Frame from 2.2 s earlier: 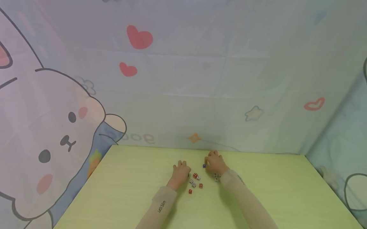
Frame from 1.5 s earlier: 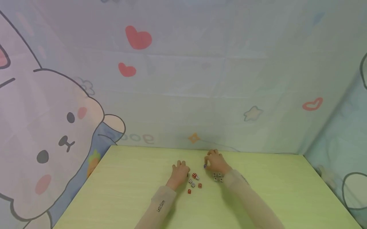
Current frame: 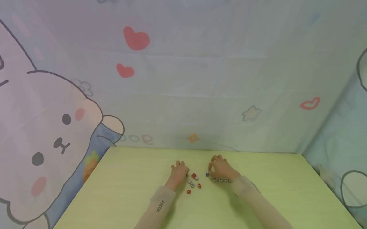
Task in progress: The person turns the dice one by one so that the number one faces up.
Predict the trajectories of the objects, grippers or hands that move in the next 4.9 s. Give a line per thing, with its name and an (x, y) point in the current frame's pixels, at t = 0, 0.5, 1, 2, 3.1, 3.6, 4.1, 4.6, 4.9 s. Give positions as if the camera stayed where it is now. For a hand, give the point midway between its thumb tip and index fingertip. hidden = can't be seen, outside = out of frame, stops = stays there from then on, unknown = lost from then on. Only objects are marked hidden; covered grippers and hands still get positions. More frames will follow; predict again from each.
right hand: (207, 169) (220, 172) (227, 175) stops

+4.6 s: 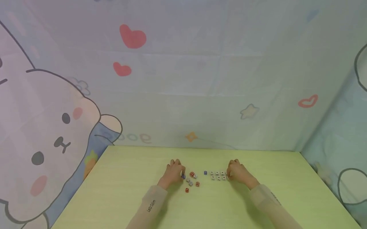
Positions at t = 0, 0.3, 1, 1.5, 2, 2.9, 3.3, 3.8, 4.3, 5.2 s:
blue die: (183, 176) (184, 176) (184, 176) (184, 176) (184, 176) (184, 177) (187, 172) (204, 175) (207, 178) (207, 179)
left hand: (182, 174) (183, 174) (183, 174) (183, 174) (183, 174) (183, 174) (187, 170) (201, 172) (202, 175) (197, 176)

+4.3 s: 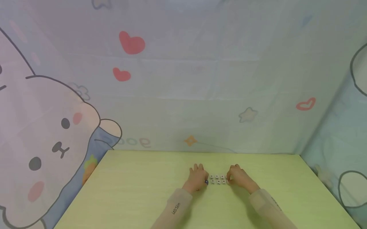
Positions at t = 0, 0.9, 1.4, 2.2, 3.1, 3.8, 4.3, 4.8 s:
left hand: (202, 178) (197, 180) (196, 183) (195, 182) (196, 181) (197, 182) (196, 182) (193, 180)

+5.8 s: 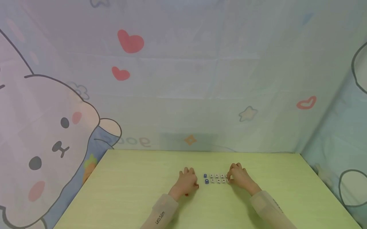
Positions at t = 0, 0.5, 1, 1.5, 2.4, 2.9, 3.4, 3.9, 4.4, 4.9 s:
red die: (197, 186) (199, 183) (199, 183) (200, 176) stops
left hand: (195, 182) (195, 179) (197, 178) (197, 171) (196, 171) (191, 175) stops

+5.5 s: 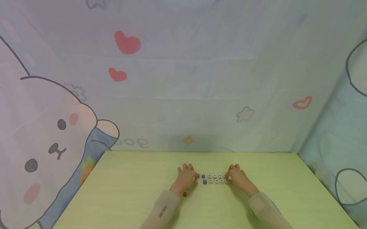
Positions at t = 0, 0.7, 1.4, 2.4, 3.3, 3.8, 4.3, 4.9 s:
left hand: (195, 177) (195, 178) (198, 178) (188, 174) (187, 175) (188, 176) (187, 176) (191, 176)

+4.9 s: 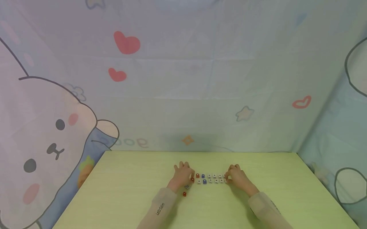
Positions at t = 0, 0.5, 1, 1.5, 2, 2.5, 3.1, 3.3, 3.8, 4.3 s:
left hand: (191, 176) (189, 174) (188, 170) (187, 172) (182, 179) (183, 180) (183, 180) (183, 180) (184, 180) (184, 177)

